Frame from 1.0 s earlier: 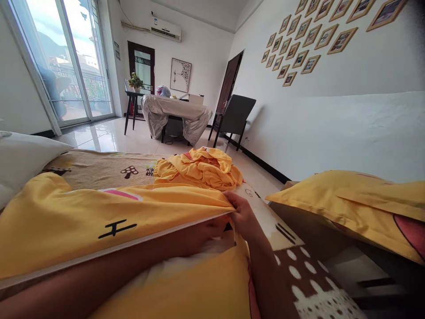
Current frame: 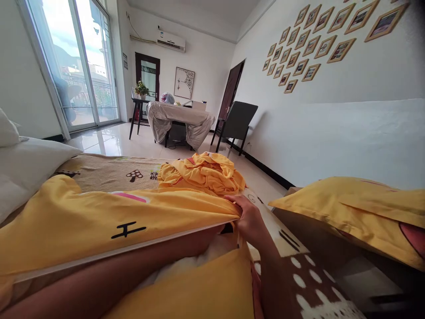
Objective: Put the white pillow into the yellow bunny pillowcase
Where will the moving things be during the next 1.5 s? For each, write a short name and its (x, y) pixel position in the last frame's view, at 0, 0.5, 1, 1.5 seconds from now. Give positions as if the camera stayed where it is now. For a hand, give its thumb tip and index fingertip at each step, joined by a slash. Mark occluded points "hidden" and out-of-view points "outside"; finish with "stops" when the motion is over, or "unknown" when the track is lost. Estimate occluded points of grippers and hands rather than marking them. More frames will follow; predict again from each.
yellow bunny pillowcase: (129, 232) (128, 235) (125, 234) (121, 236)
white pillow: (172, 278) (167, 285) stops
right hand: (232, 217)/(223, 202) (227, 224)/(222, 208) (230, 219)/(222, 206) (231, 223)/(225, 220)

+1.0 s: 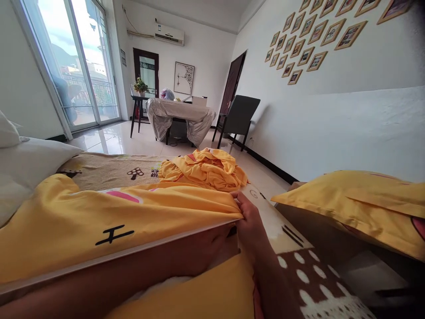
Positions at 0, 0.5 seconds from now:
left hand: (221, 244)/(240, 233) (221, 242)/(236, 222)
right hand: (230, 216)/(222, 202) (232, 220)/(226, 217)

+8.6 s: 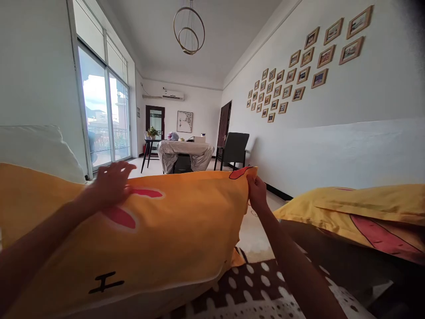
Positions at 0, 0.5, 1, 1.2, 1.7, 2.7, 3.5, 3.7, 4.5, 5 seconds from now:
yellow bunny pillowcase: (143, 237) (130, 239) (134, 236) (131, 236) (134, 242) (138, 231) (126, 234) (120, 233) (124, 241) (123, 241)
white pillow: (159, 301) hidden hidden hidden hidden (134, 291) (133, 285) (126, 279) (139, 273) (149, 268)
left hand: (135, 182)/(139, 173) (240, 174)/(228, 174) (224, 163)/(216, 172) (219, 159)/(215, 165) (226, 167)/(215, 169) (135, 186)/(125, 192) (104, 185)/(95, 198) (100, 189)/(92, 201) (115, 190)/(105, 204) unknown
right hand: (247, 173)/(245, 179) (248, 161)/(246, 166) (233, 213)/(231, 211) (226, 211)/(225, 216) (237, 195)/(231, 200) (227, 221)/(225, 231) (220, 218)/(218, 229) (212, 216)/(212, 217) (177, 264)/(185, 255) (192, 268)/(197, 267)

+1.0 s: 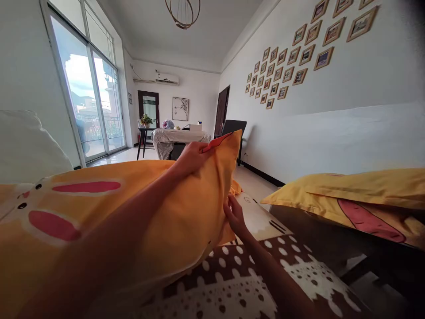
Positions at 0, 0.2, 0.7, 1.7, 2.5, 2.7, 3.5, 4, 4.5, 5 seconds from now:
yellow bunny pillowcase: (120, 226) (117, 225) (120, 231) (126, 220) (116, 223) (109, 223) (113, 230) (113, 230) (108, 229) (111, 222)
white pillow: hidden hidden hidden (123, 276) (124, 270) (117, 265) (129, 259) (141, 254) (137, 244) (134, 246)
left hand: (214, 150)/(207, 160) (209, 145)/(206, 152) (216, 153)/(206, 157) (121, 175)/(112, 182) (87, 175)/(80, 189) (83, 179)/(77, 192) (100, 180)/(92, 194) unknown
right hand: (223, 200)/(222, 198) (217, 199)/(216, 203) (228, 183)/(222, 188) (219, 208)/(216, 217) (212, 205)/(211, 216) (205, 203)/(205, 204) (168, 249)/(177, 241) (183, 252)/(189, 251) (197, 250)/(197, 248) (202, 239)/(196, 239)

